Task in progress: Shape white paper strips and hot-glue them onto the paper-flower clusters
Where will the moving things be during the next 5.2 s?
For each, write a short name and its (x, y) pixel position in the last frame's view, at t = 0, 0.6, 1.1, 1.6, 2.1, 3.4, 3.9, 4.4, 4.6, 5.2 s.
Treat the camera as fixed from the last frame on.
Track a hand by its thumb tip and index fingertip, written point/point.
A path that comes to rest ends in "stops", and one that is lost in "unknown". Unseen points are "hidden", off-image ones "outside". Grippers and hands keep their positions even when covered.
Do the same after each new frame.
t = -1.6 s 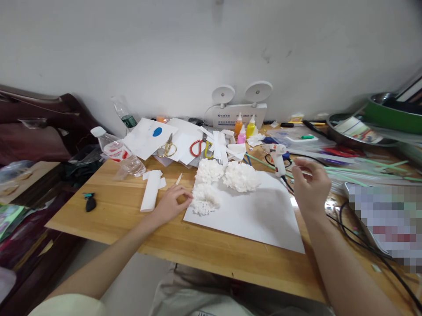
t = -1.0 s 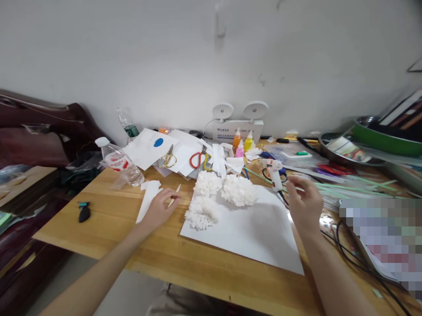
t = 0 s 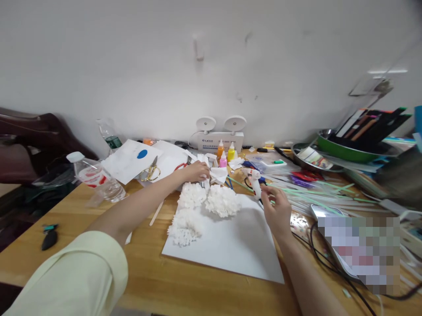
small white paper strip: (207, 180) (206, 192) (219, 220) (220, 221) (218, 223) stops
left hand: (206, 179)/(208, 180) (206, 191)/(208, 191) (217, 221)/(219, 220) (218, 222)/(219, 224) stops
right hand: (264, 192)/(261, 188) (240, 205)/(238, 191) (225, 223)/(226, 223) (226, 220)/(228, 224) (224, 222)/(226, 223) (219, 224)/(220, 222) (220, 223)/(220, 221) (220, 222)/(221, 221) (220, 222)/(219, 219) (221, 222)/(219, 223)

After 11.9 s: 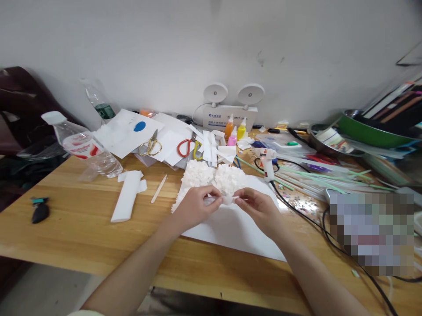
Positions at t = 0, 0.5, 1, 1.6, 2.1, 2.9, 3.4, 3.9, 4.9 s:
left hand: (221, 200)/(223, 202) (222, 203)/(227, 200) (228, 204)/(230, 204) (225, 201)/(228, 202) (227, 201)/(230, 201) (230, 201)/(236, 198) (227, 200)/(230, 202) (224, 199)/(227, 202) (226, 201)/(235, 200)

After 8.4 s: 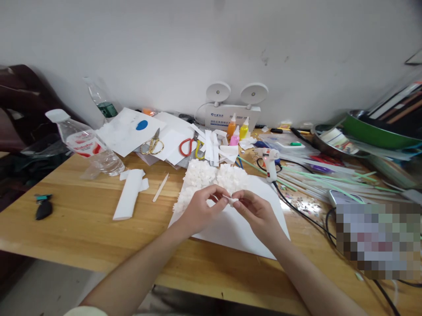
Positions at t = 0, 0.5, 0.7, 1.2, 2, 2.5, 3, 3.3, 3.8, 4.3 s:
small white paper strip: (231, 200) (233, 202) (233, 202) (234, 199) (236, 198) (236, 198) (234, 201) (234, 201) (231, 197) (223, 188)
left hand: (228, 199)/(231, 199) (231, 196)/(231, 197) (232, 196)/(229, 196) (231, 196)/(231, 197) (233, 200)/(234, 199) (235, 201)/(233, 199) (232, 205)/(235, 204) (237, 211)/(237, 196) (230, 200)/(230, 200) (223, 192)/(221, 192)
right hand: (234, 202)/(232, 201) (235, 203)/(232, 203) (235, 204)/(233, 204) (237, 202)/(238, 202) (237, 200)/(236, 197) (237, 202)/(237, 200) (239, 205)/(236, 197) (240, 204)/(240, 203) (253, 189)/(253, 189) (266, 159)/(271, 164)

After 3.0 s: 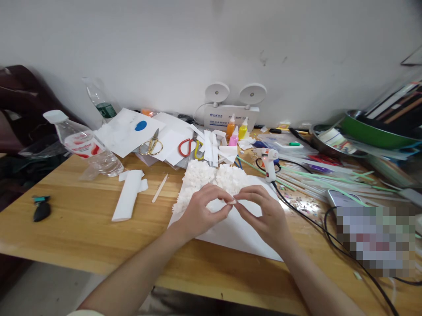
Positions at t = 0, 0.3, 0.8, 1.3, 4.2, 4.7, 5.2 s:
white hot glue gun: (269, 160) (269, 160) (269, 160) (274, 154) (270, 200) stops
small white paper strip: (233, 201) (233, 202) (230, 197) (222, 189) (216, 185) stops
left hand: (231, 206)/(234, 205) (236, 212)/(236, 196) (230, 200)/(229, 201) (222, 192)/(220, 193) (215, 185)/(215, 186) stops
right hand: (238, 205)/(235, 198) (239, 204)/(239, 203) (252, 189)/(252, 189) (265, 159)/(270, 164) (256, 213)/(259, 222) unknown

